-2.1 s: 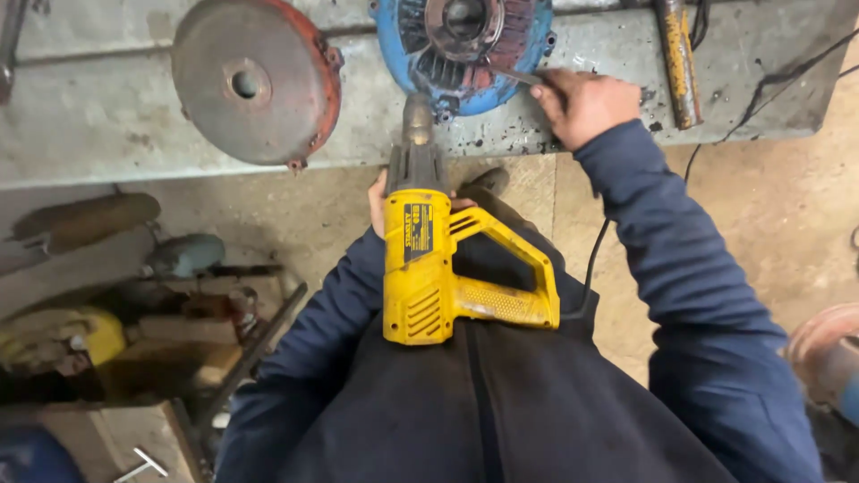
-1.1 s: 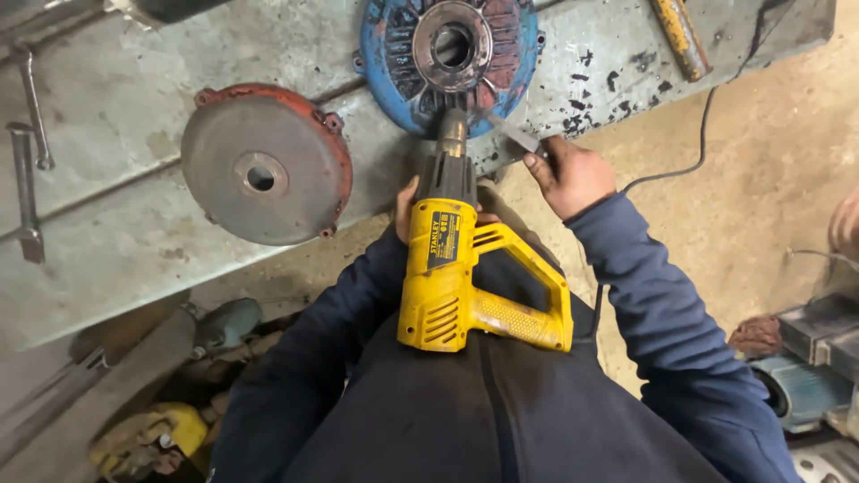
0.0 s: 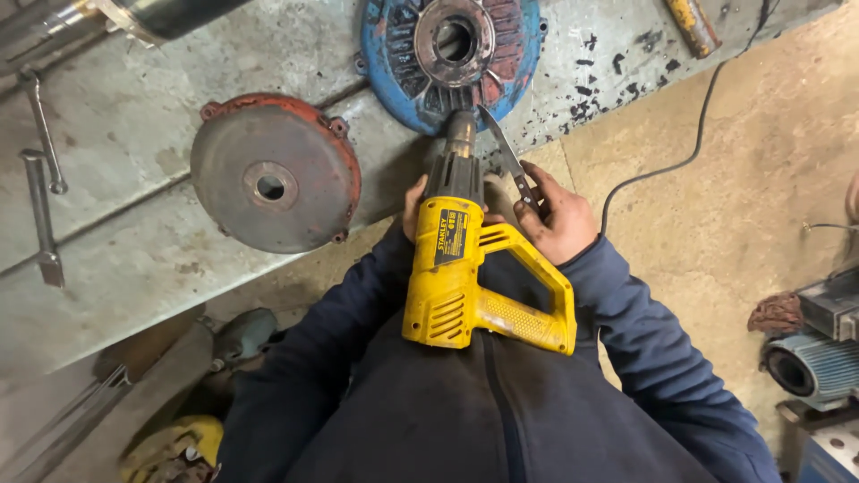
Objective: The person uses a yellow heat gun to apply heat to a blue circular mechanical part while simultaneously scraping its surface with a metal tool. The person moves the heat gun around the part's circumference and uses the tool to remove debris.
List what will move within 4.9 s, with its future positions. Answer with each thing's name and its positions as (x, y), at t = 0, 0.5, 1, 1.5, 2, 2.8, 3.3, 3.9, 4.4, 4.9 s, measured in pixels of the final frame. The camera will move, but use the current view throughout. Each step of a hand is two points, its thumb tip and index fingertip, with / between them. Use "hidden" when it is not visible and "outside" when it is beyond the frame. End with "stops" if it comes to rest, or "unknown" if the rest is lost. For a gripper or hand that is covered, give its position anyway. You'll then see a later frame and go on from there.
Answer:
yellow heat gun: (450, 250) (450, 250) (447, 243) (411, 226) (405, 234) (406, 241) stops
metal scraping knife: (513, 158) (509, 160) (514, 155) (516, 162) (512, 152) (504, 128) (500, 143) (494, 143) (480, 139) (496, 131)
left hand: (419, 172)/(482, 180) (419, 171)/(483, 181) (421, 165)/(483, 193) (412, 143)/(463, 196) (407, 156)/(457, 183) (401, 161)/(457, 187) (401, 160)/(459, 182) (410, 161)/(464, 202) (403, 163)/(455, 201) (400, 159)/(456, 186)
right hand: (521, 208)/(525, 165) (515, 211)/(524, 165) (531, 214)/(533, 173) (533, 203)/(540, 185) (521, 191)/(527, 163) (512, 161)/(518, 142) (507, 180)/(516, 158) (498, 181)/(506, 155) (484, 179)/(496, 153) (503, 171)/(509, 151)

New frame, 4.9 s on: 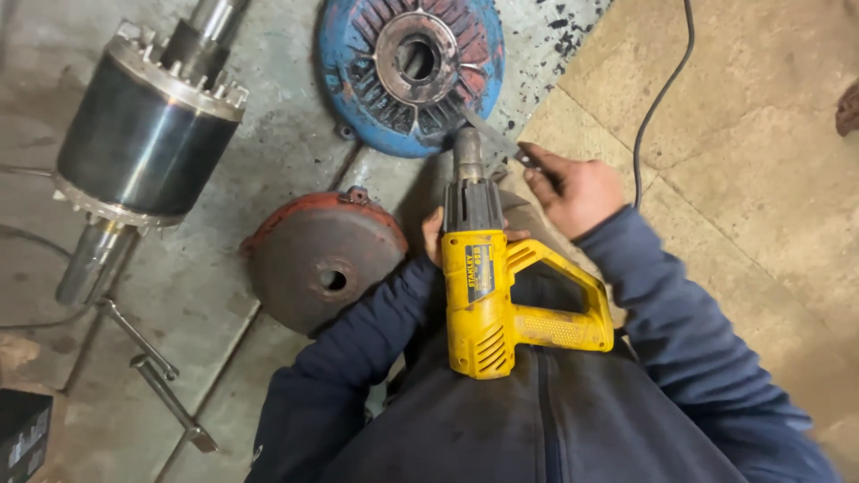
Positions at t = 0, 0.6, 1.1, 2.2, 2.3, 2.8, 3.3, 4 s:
metal scraping knife: (503, 142) (507, 138) (501, 139) (508, 136) (521, 140) (506, 144) (502, 134) (507, 142)
left hand: (432, 205)/(495, 199) (437, 204)/(498, 185) (437, 200)/(513, 213) stops
right hand: (531, 177)/(527, 152) (540, 161)/(538, 144) (533, 170)/(532, 151) (543, 162)/(539, 137) (550, 166)/(548, 140) (541, 171)/(536, 145) (535, 168)/(536, 140) (545, 177)/(539, 145)

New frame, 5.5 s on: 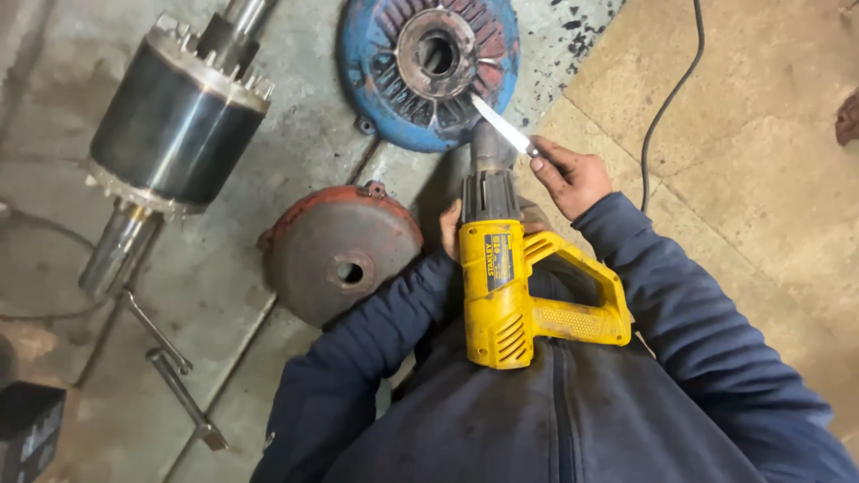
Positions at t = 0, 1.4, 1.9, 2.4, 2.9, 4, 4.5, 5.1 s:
yellow heat gun: (495, 264) (494, 264) (494, 264) (493, 263) (500, 263) (522, 258) (546, 251) (541, 250)
metal scraping knife: (513, 136) (526, 141) (564, 116) (531, 141) (522, 138) (550, 142) (539, 149) (550, 145)
left hand: (452, 198)/(522, 214) (451, 197)/(521, 212) (449, 200)/(510, 197) (451, 196)/(521, 208) (455, 196)/(534, 210) (463, 204)/(527, 195) (485, 206)/(552, 193) (485, 201)/(540, 193)
right hand: (534, 165)/(533, 144) (548, 173)/(549, 155) (576, 157)/(577, 152) (556, 175)/(553, 145) (551, 171)/(544, 141) (581, 162)/(565, 138) (574, 169)/(561, 147) (584, 168)/(569, 146)

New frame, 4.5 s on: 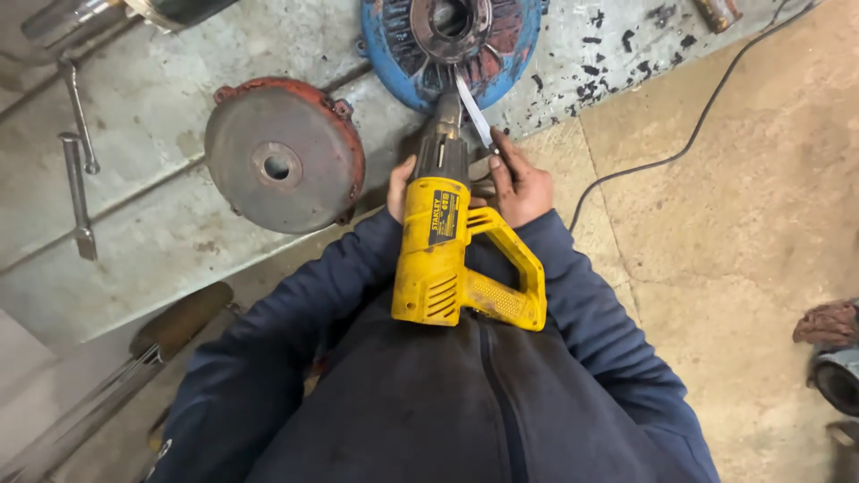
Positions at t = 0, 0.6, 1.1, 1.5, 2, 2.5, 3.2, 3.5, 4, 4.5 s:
yellow heat gun: (438, 225) (434, 225) (418, 206) (412, 203) (419, 202) (436, 209) (415, 197) (398, 180) (384, 181) (376, 165)
metal scraping knife: (479, 122) (485, 112) (475, 86) (478, 84) (501, 103) (508, 108) (495, 100) (473, 79) (464, 63) (463, 70)
left hand: (408, 151)/(472, 178) (412, 149)/(463, 173) (404, 124)/(467, 147) (403, 123)/(457, 148) (407, 124)/(453, 157) (419, 132)/(458, 148) (403, 120)/(446, 150) (395, 100)/(442, 148) (390, 104)/(424, 135) (384, 83)/(427, 123)
right hand: (497, 159)/(498, 132) (501, 151)/(501, 125) (502, 109)/(504, 89) (499, 107)/(505, 86) (514, 141)/(517, 116) (509, 143)/(514, 119) (500, 156)/(506, 120) (473, 137)/(480, 101) (452, 118)/(462, 85) (461, 113)/(478, 76)

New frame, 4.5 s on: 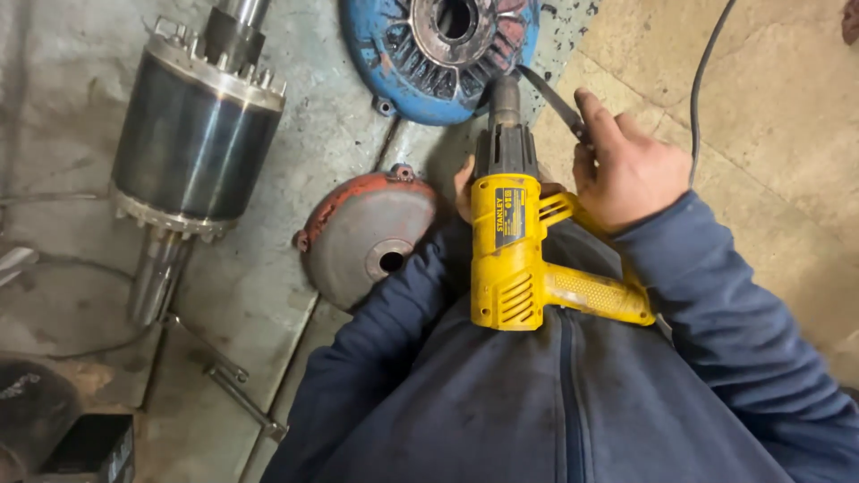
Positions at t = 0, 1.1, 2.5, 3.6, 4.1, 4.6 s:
metal scraping knife: (560, 105) (538, 82) (531, 72) (545, 46) (544, 53) (554, 59)
left hand: (464, 152)/(525, 155) (462, 151)/(524, 156) (455, 155)/(525, 159) (459, 162)/(535, 170) (455, 164)/(534, 177) (455, 163)/(533, 177)
right hand: (585, 140)/(579, 99) (560, 129)/(556, 89) (560, 134)/(546, 89) (594, 58)/(568, 33) (581, 59)/(572, 43) (612, 76)/(587, 54)

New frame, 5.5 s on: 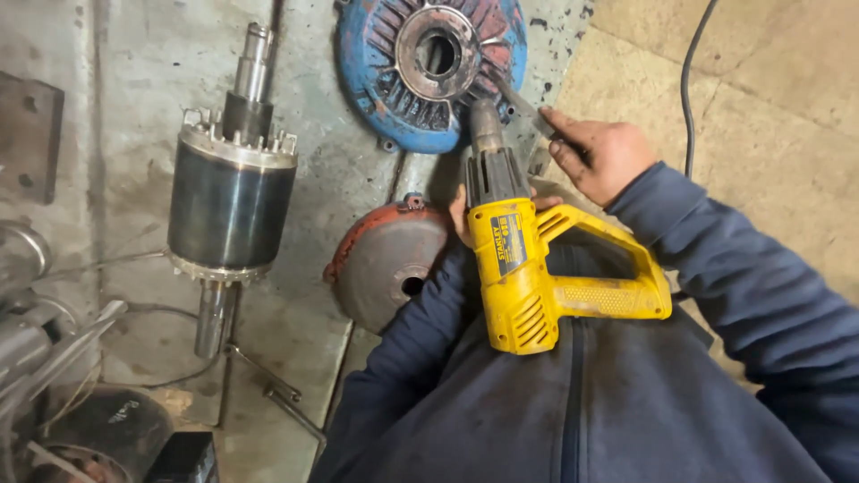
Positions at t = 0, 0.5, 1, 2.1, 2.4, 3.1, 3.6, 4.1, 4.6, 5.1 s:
yellow heat gun: (510, 246) (509, 244) (511, 246) (508, 241) (518, 234) (591, 212) (609, 182) (605, 183) (593, 206) (556, 207)
metal scraping knife: (526, 109) (529, 95) (509, 126) (531, 92) (542, 66) (534, 64) (537, 99) (545, 80) (545, 74) (572, 55)
left hand: (456, 181)/(534, 192) (455, 183)/(534, 187) (456, 185)/(534, 187) (453, 187)/(535, 188) (458, 181)/(533, 180) (508, 190)/(582, 152) (526, 171)/(579, 133) (527, 168)/(587, 132) (513, 162)/(583, 132) (486, 161)/(566, 144)
right hand: (553, 150)/(540, 112) (547, 139)/(534, 105) (545, 145)/(526, 107) (570, 127)/(554, 99) (567, 111)/(550, 82) (566, 91)/(541, 74) (580, 97)/(548, 81) (581, 85)/(557, 59) (582, 84)/(558, 58) (599, 100)/(583, 72)

